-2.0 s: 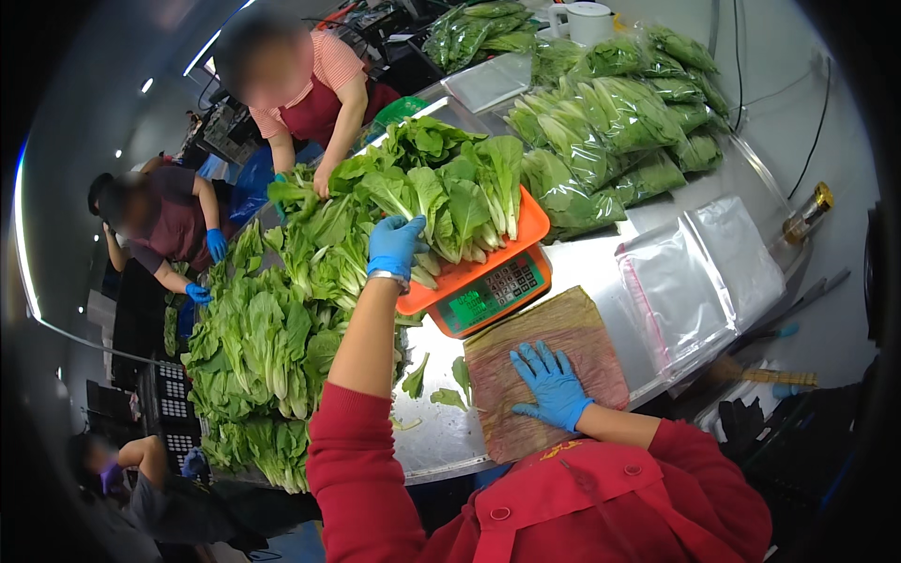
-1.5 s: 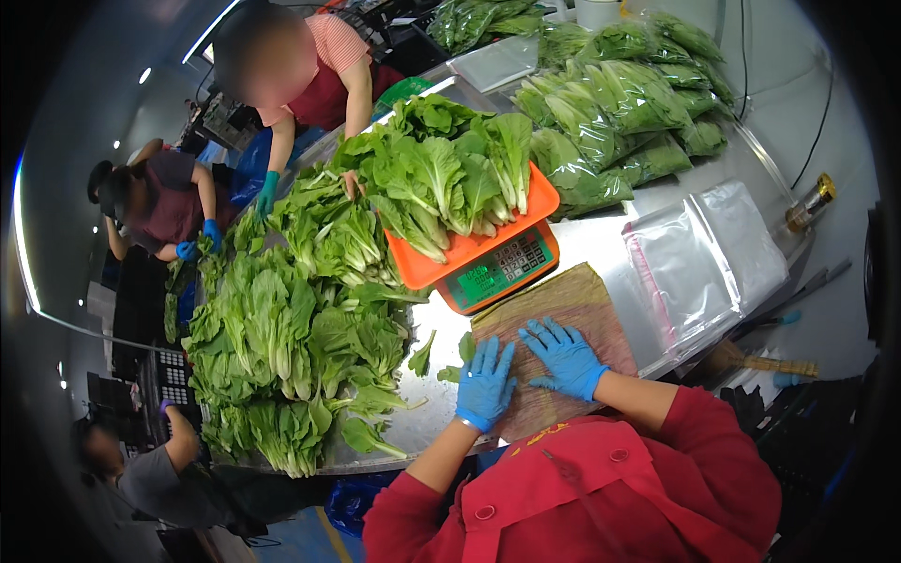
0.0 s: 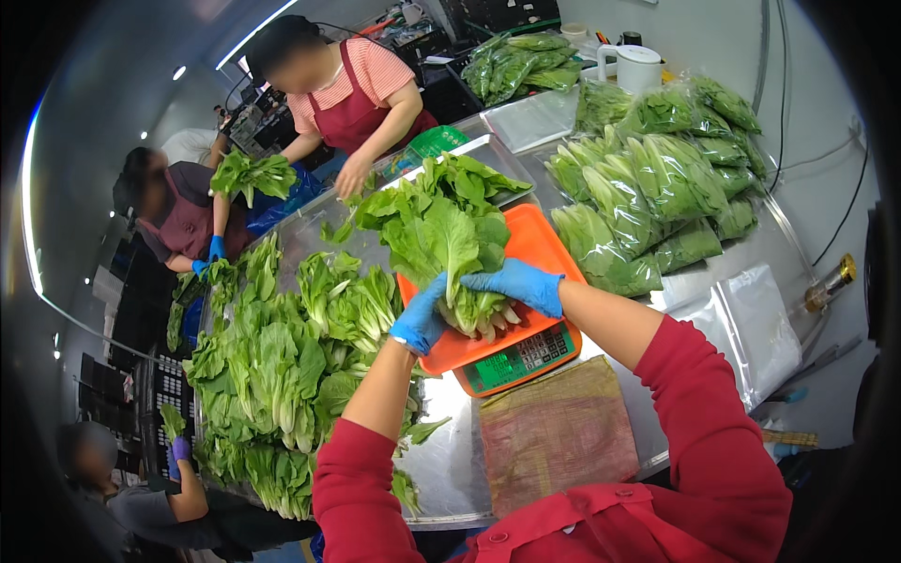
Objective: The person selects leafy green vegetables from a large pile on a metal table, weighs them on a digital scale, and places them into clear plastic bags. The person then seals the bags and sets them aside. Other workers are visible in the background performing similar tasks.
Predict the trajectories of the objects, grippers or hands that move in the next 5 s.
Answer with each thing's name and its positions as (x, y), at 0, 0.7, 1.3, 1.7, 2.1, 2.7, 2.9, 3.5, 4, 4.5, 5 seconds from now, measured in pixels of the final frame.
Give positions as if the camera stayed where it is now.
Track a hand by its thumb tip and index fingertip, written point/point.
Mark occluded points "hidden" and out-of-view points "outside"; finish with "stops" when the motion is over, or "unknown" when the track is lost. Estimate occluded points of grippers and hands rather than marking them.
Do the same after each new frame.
large bunch of leafy greens: (453, 260) (429, 270) (471, 425) (545, 429) (546, 425) (543, 426) (539, 427) (546, 412) (544, 425) stops
red and yellow woven sheet: (556, 434) (556, 434) (556, 434) (556, 434) (556, 434) (556, 434) (563, 453) (569, 443) (573, 448) stops
left hand: (446, 276)/(459, 270) (465, 331)/(464, 314) (535, 450)/(549, 421) (597, 435)/(615, 440) (598, 442)/(615, 452) (604, 487)/(596, 462) (577, 498)/(581, 481) (566, 456)/(567, 454) (579, 481)/(579, 468) (578, 485)/(579, 474) (586, 485)/(585, 473)
right hand: (463, 279)/(463, 282) (492, 326)/(474, 291) (536, 429)/(524, 414) (596, 424)/(564, 401) (597, 428)/(561, 376) (577, 446)/(558, 372) (574, 446)/(559, 368) (602, 448)/(564, 386) (612, 443)/(558, 388) (601, 415)/(571, 397) (605, 423)/(565, 382)

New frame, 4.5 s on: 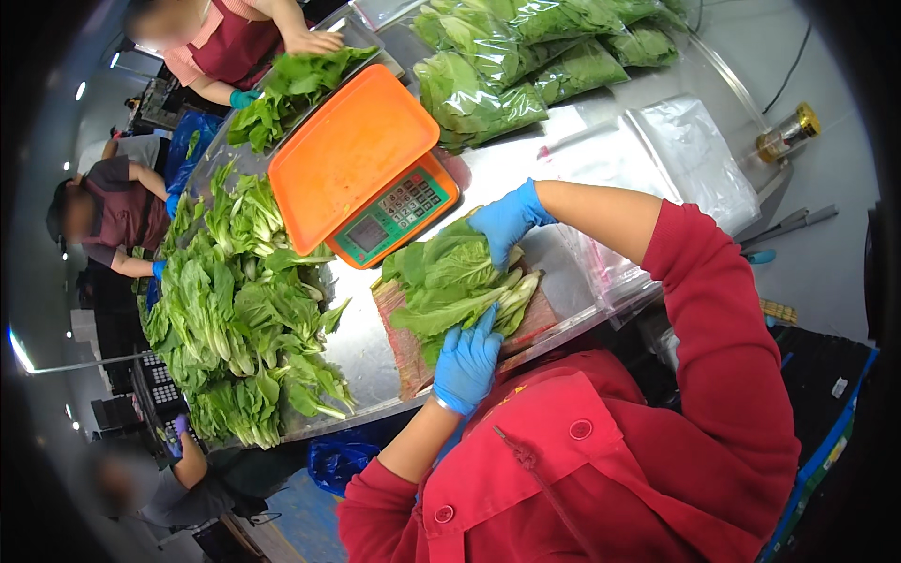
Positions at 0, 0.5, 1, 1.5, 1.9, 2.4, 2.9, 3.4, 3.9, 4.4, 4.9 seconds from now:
large bunch of leafy greens: (453, 286) (452, 290) (450, 282) (445, 287) (449, 285) (453, 289) (435, 296) (448, 289) (450, 309) (482, 275) (458, 274)
red and yellow woven sheet: (462, 312) (458, 314) (459, 311) (459, 308) (457, 313) (458, 319) (440, 333) (447, 318) (456, 327) (476, 315) (447, 326)
clear plastic bag: hidden hidden hidden hidden hidden hidden hidden (644, 198) (644, 198) (634, 206) (608, 244)
left hand: (494, 353)/(493, 341) (504, 354)/(498, 339) (493, 342)/(493, 337) (491, 343)/(497, 326) (490, 334)/(485, 324) (485, 322)/(484, 310) (483, 315)/(480, 309) (485, 305)/(453, 248) (510, 337)/(463, 256) (499, 333)/(462, 259) (471, 329)/(433, 255)
right hand: (501, 269)/(466, 254) (507, 278)/(442, 236) (490, 264)/(461, 244) (504, 289)/(442, 255) (447, 235)/(441, 231) (453, 248)/(447, 241) (466, 278)/(468, 271) (505, 337)/(467, 272) (500, 328)/(469, 279) (607, 214)/(614, 208) (571, 241)/(583, 240)

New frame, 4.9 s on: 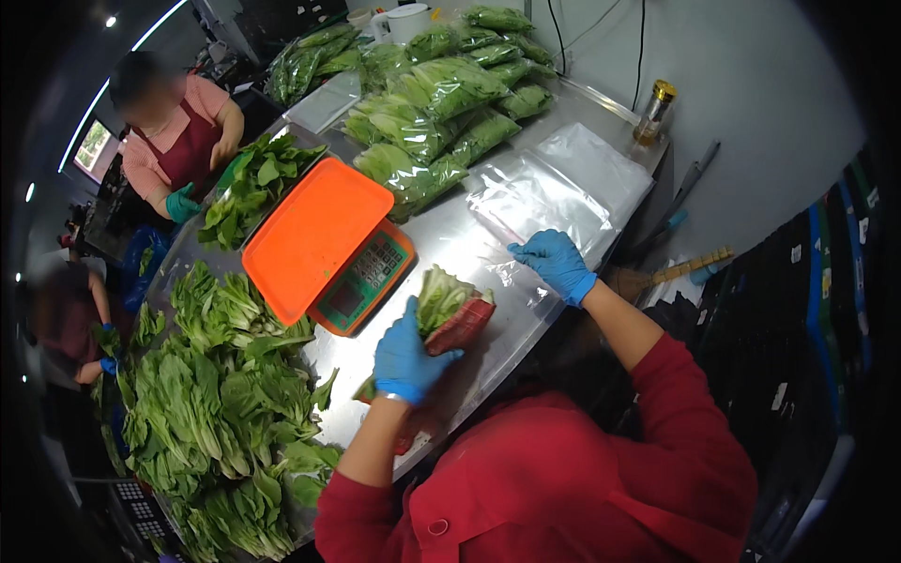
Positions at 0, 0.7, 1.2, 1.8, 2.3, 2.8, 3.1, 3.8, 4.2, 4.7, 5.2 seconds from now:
large bunch of leafy greens: (434, 307) (458, 319) (455, 314) (463, 291) (440, 264) (435, 296) (437, 300) (457, 232) (434, 285) (424, 257) (403, 241)
red and yellow woven sheet: (439, 345) (446, 352) (451, 348) (459, 349) (465, 322) (463, 333) (449, 341) (478, 306) (460, 327) (457, 308) (445, 295)
clear plastic bag: (542, 232) (525, 276) (524, 264) (519, 250) (500, 223) (500, 274) (491, 265) (470, 207) (456, 285) (454, 261) (441, 306)
left hand: (458, 352)/(408, 297) (471, 357)/(448, 303) (468, 352)/(439, 300) (495, 325)/(465, 291) (472, 308)/(419, 266) (463, 325)/(445, 277) (465, 322)/(453, 301) (476, 300)/(434, 254) (454, 315)/(448, 277) (454, 295)/(430, 251) (432, 280)/(415, 228)
right hand: (515, 256)/(524, 255) (497, 290)/(499, 286) (498, 277)/(504, 283) (481, 288)/(481, 284) (520, 282)/(515, 251) (470, 362)/(483, 359) (445, 292)/(438, 270) (470, 270)/(450, 254) (473, 417)/(463, 408) (422, 397)/(405, 385) (454, 307)/(418, 312)

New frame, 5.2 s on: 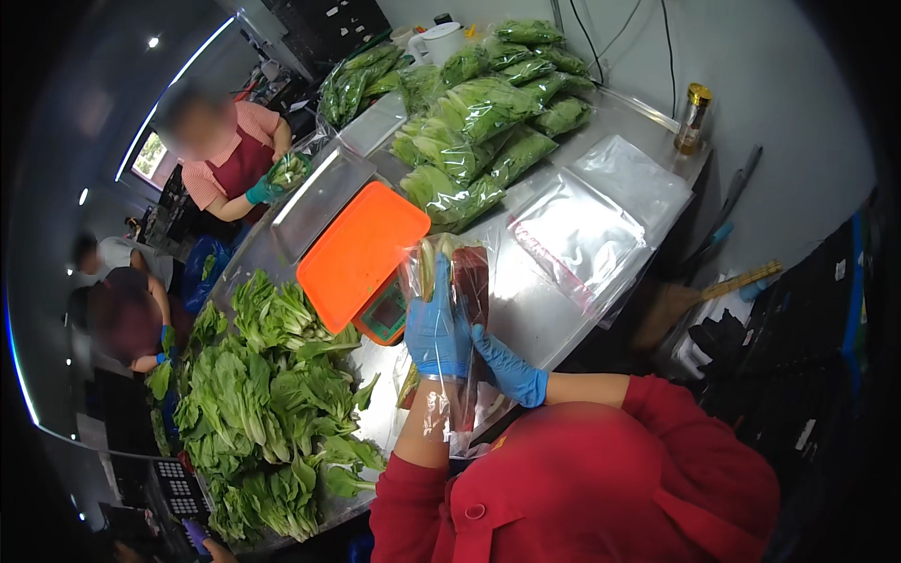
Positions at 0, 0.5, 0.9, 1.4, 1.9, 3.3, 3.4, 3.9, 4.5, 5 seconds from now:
large bunch of leafy greens: (431, 267) (425, 285) (419, 301) (410, 325) (432, 347) (473, 312) (479, 312) (475, 318) (493, 317) (506, 351)
red and yellow woven sheet: (467, 317) (442, 360) (445, 360) (450, 361) (470, 358) (265, 319) (174, 370) (404, 409) stops
clear plastic bag: (448, 331) (439, 348) (405, 298) (421, 340) (438, 350) (470, 301) (471, 303) (467, 315) (484, 307) (492, 321)
left hand: (458, 303)/(441, 256) (439, 333)/(439, 320) (432, 358)/(438, 334) (403, 359)/(405, 356) (426, 385)/(423, 381) (166, 362)/(152, 338) (210, 459)/(197, 445) (388, 414)/(371, 381) (406, 349)/(401, 343) (382, 314)/(386, 300)
right hand: (477, 328)/(448, 330) (493, 375)/(469, 387) (440, 365)/(400, 337) (434, 341)/(396, 330) (438, 326)/(432, 317) (497, 255)/(508, 238) (515, 244)/(513, 226) (493, 276)/(486, 252) (536, 262)/(531, 247) (522, 211)/(531, 198)

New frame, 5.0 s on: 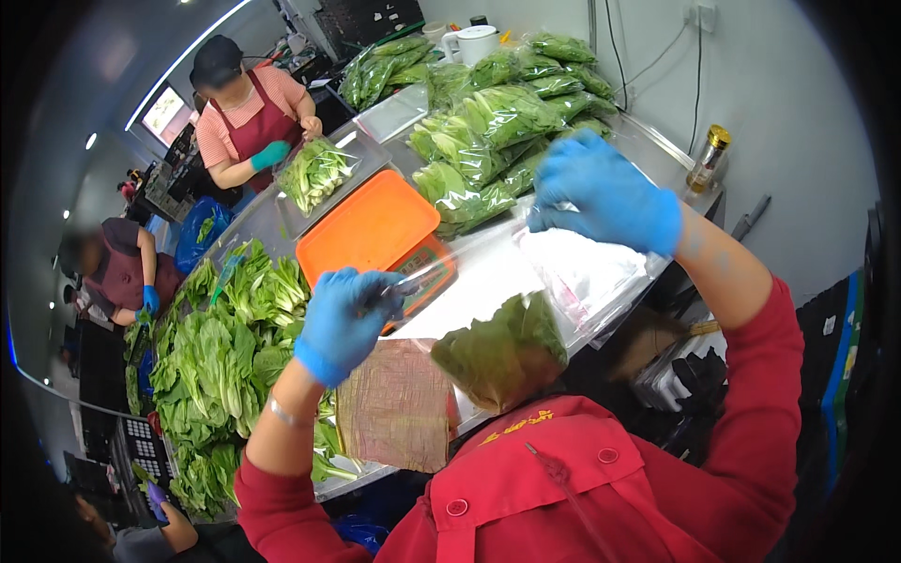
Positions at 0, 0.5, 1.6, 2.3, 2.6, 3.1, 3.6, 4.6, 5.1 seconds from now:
large bunch of leafy greens: (500, 355) (498, 265) (504, 309) (513, 309) (513, 306) (515, 310) (518, 307) (506, 317) (509, 311)
clear plastic bag: (493, 324) (506, 290) (516, 341) (523, 337) (524, 332) (530, 336) (527, 333) (509, 316) (509, 311)
left hand: (387, 301)/(394, 288) (476, 382)/(477, 378) (498, 398)/(494, 398) (490, 412)/(499, 414) (495, 416)/(502, 423) (477, 417)/(476, 420) (486, 395)/(504, 366) (460, 339)/(460, 343) (469, 302)/(463, 288)
right hand: (542, 221)/(552, 211) (602, 357)/(592, 346) (496, 302)/(496, 269) (496, 434)/(474, 402) (634, 387)/(636, 362) (652, 422)/(656, 402) (589, 349)/(567, 342) (510, 300)/(506, 265) (518, 263)/(519, 267)

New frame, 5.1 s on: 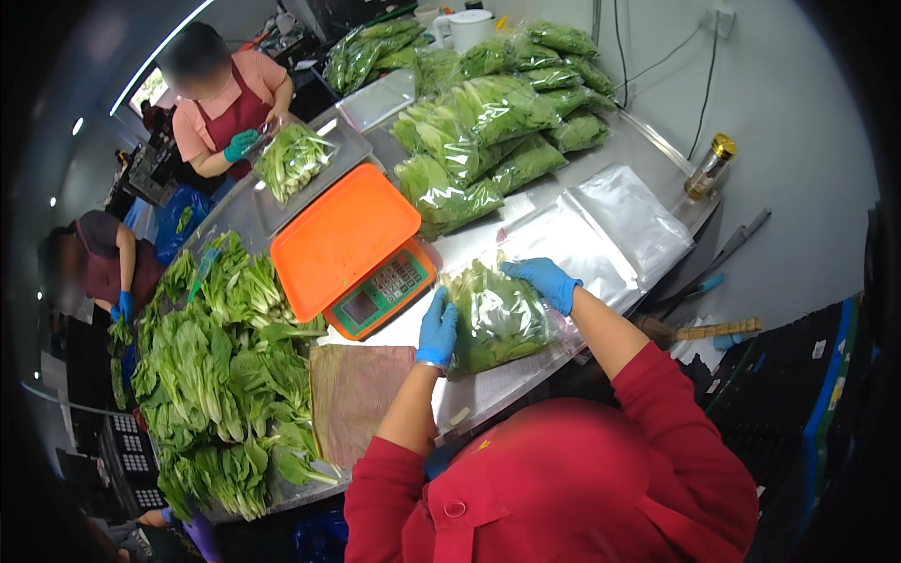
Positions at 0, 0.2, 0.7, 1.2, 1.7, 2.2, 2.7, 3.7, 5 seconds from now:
large bunch of leafy greens: (493, 317) (438, 339) (415, 352) (582, 283) (640, 141) (640, 141) (640, 141) hidden hidden
red and yellow woven sheet: (363, 401) (363, 401) (363, 401) (363, 401) (364, 409) (407, 391) (445, 373) (473, 323) (473, 323)
clear plastic bag: (493, 317) (438, 339) (415, 353) (582, 283) (640, 141) (640, 141) (640, 141) hidden hidden
bunch of leafy greens: (222, 479) (222, 479) (222, 479) (222, 479) (222, 479) (222, 479) (222, 479) (251, 482) (211, 373)
left hand: (450, 306)/(445, 290) (398, 301)/(439, 289) (379, 326)/(425, 300) (425, 291)/(472, 274) (451, 392)/(420, 370) (460, 412)/(459, 395) (504, 419)/(510, 401) (236, 499)/(234, 502) (262, 412)/(254, 406)
right hand: (504, 269)/(505, 272) (425, 308)/(420, 293) (498, 349)/(478, 338) (624, 277)/(615, 263) (603, 215)/(609, 197) (552, 273)/(555, 239) (565, 297)/(556, 257) (337, 462)/(335, 459) (248, 403)/(247, 376)

